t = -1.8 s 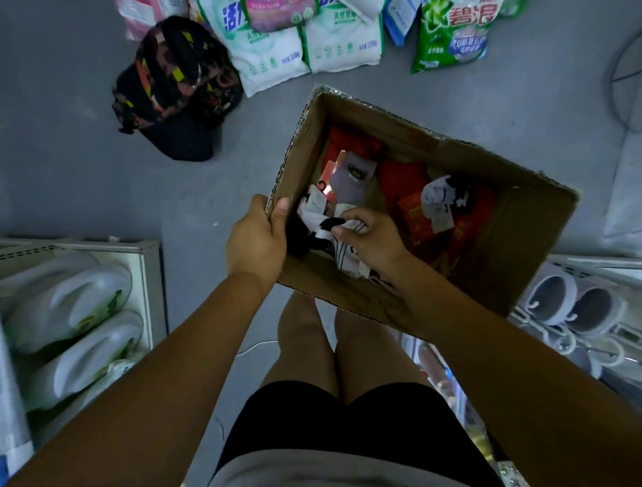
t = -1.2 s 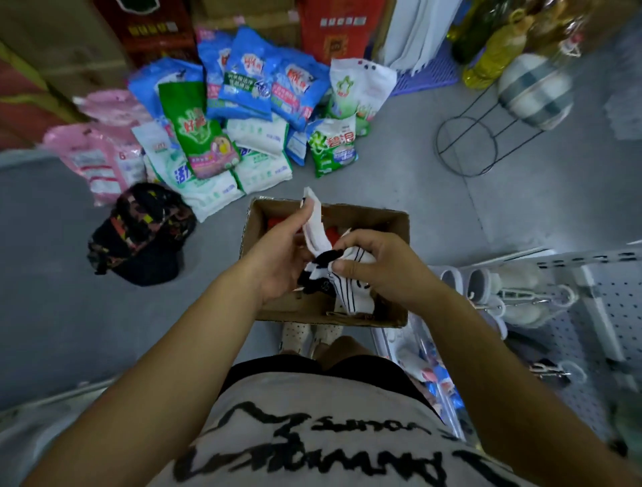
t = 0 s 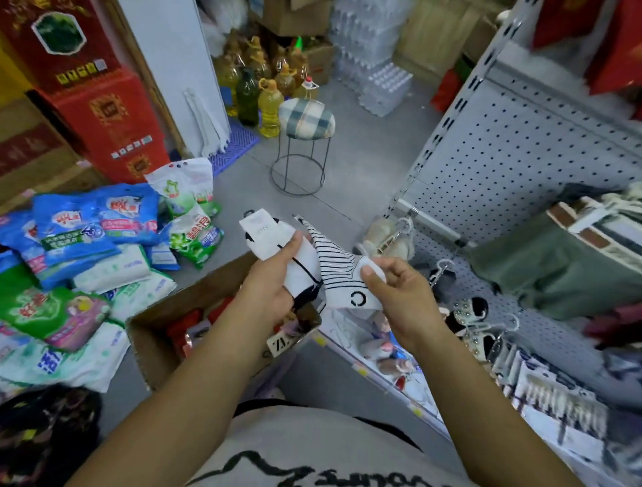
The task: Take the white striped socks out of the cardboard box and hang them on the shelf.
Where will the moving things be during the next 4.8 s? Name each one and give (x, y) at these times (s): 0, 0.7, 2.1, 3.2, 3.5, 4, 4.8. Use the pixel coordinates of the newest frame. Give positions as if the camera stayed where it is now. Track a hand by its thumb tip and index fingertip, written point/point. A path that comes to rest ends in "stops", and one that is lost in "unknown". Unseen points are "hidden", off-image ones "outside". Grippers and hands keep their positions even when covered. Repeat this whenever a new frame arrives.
white socks with thin black stripes: (339, 271) (549, 443) outside outside outside outside outside
white socks with black line and black cuffs: (291, 261) (539, 408) outside outside outside outside outside
left hand: (305, 234)/(310, 239) (588, 431)/(559, 408) outside outside outside unknown
right hand: (364, 269)/(366, 267) (596, 466)/(596, 463) outside outside outside outside outside

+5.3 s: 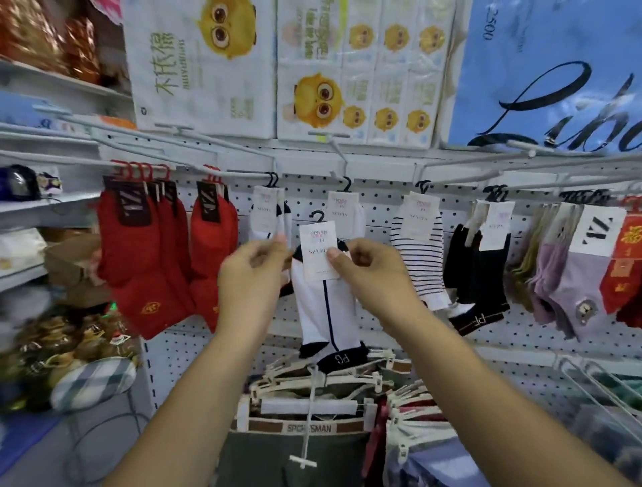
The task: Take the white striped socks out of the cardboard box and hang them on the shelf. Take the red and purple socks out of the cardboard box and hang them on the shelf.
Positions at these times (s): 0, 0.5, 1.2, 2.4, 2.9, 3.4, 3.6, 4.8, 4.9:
white socks with black line and black cuffs: (327, 301) (287, 252) (273, 251) hidden hidden hidden hidden hidden hidden
left hand: (282, 232)/(289, 245) (225, 179)/(227, 168) (213, 208)/(214, 185) unknown
right hand: (330, 248)/(334, 265) (277, 204)/(281, 214) (272, 220)/(287, 204) outside outside outside outside outside outside

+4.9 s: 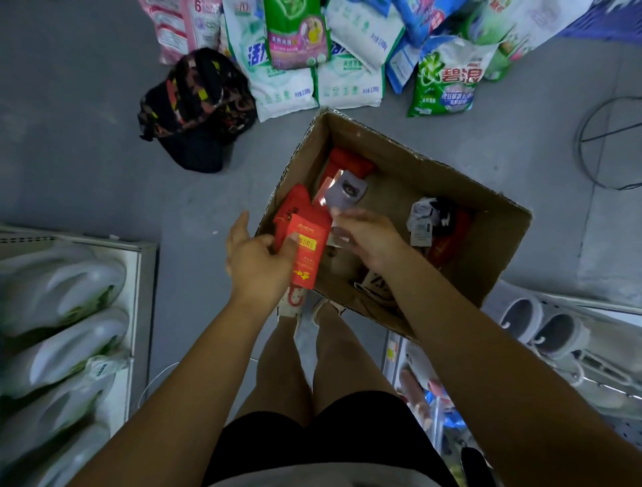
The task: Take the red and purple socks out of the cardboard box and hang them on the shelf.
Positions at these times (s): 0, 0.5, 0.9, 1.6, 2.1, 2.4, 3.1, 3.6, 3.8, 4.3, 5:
open cardboard box: (396, 223) (399, 221) (394, 228) (379, 203) (379, 203) (379, 203) hidden hidden hidden hidden hidden
red socks with gold emblem and red tag: (304, 237) (296, 243) (295, 238) outside outside outside hidden hidden hidden hidden hidden
purple bear socks: (344, 194) (335, 202) (370, 228) outside outside hidden hidden hidden hidden hidden hidden
left hand: (297, 236)/(291, 259) (288, 236)/(279, 253) (291, 255)/(270, 264) outside outside unknown
right hand: (331, 215)/(336, 217) (341, 199)/(345, 201) (386, 215)/(373, 213) outside unknown

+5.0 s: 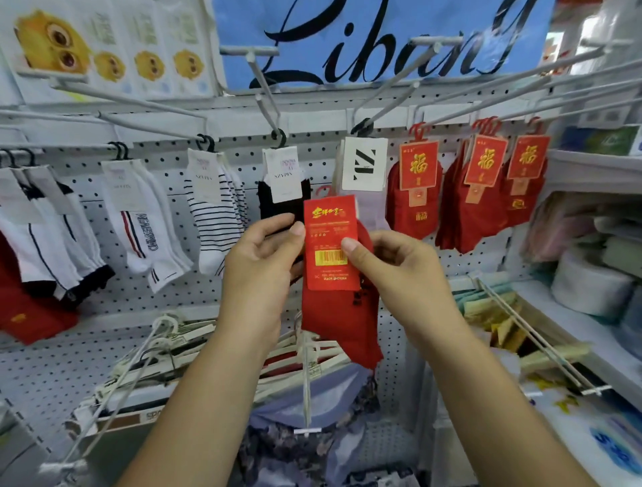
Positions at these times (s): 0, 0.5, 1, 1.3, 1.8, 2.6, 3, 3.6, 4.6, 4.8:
red socks with gold emblem and red tag: (338, 276) (330, 303) (426, 306) (486, 289) (506, 248) (543, 199) (527, 192) (524, 194) (549, 187) (549, 187)
left hand: (302, 224)/(299, 214) (300, 236)/(329, 252) (413, 241)/(428, 250) (423, 208)/(394, 200) (458, 167)/(415, 148) (574, 127)/(558, 91) (565, 133)/(554, 101) (561, 137)/(553, 103) (531, 208)/(527, 157) (482, 262)/(474, 213)
right hand: (349, 243)/(343, 246) (381, 244)/(360, 256) (446, 273)/(436, 274) (503, 256)/(499, 253) (524, 218)/(529, 212) (565, 167)/(567, 161) (553, 163)/(551, 151) (547, 169)/(548, 152) (598, 191)/(588, 178) (556, 252)/(552, 226)

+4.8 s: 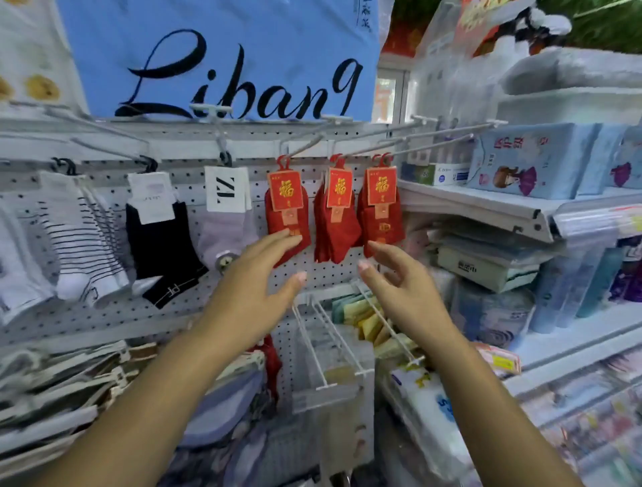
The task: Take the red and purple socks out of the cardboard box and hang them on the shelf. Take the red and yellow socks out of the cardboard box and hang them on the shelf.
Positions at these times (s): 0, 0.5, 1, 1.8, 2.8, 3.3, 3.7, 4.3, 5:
left hand: (305, 270)/(302, 232) outside unknown
right hand: (359, 260)/(365, 240) outside unknown

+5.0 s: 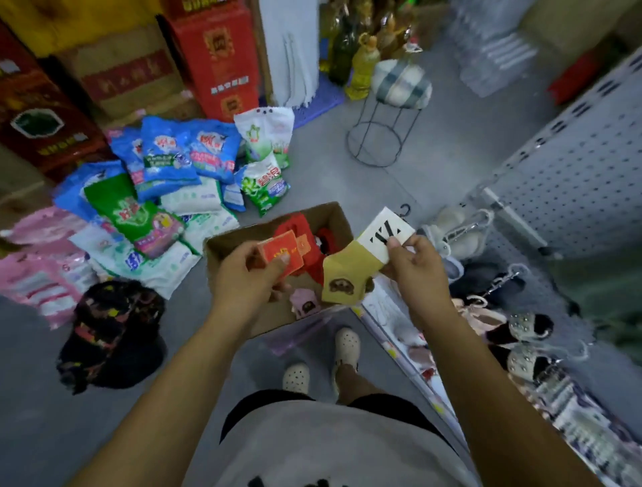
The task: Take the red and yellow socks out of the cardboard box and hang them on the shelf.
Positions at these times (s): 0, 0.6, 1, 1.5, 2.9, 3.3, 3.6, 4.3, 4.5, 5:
plain red socks with red tag: (294, 249) (574, 357) outside hidden hidden hidden hidden hidden hidden hidden
yellow bear socks: (361, 259) (626, 426) outside hidden hidden hidden hidden hidden hidden hidden
left hand: (283, 254)/(278, 252) (587, 303)/(575, 304) outside unknown
right hand: (389, 235)/(394, 251) outside outside unknown

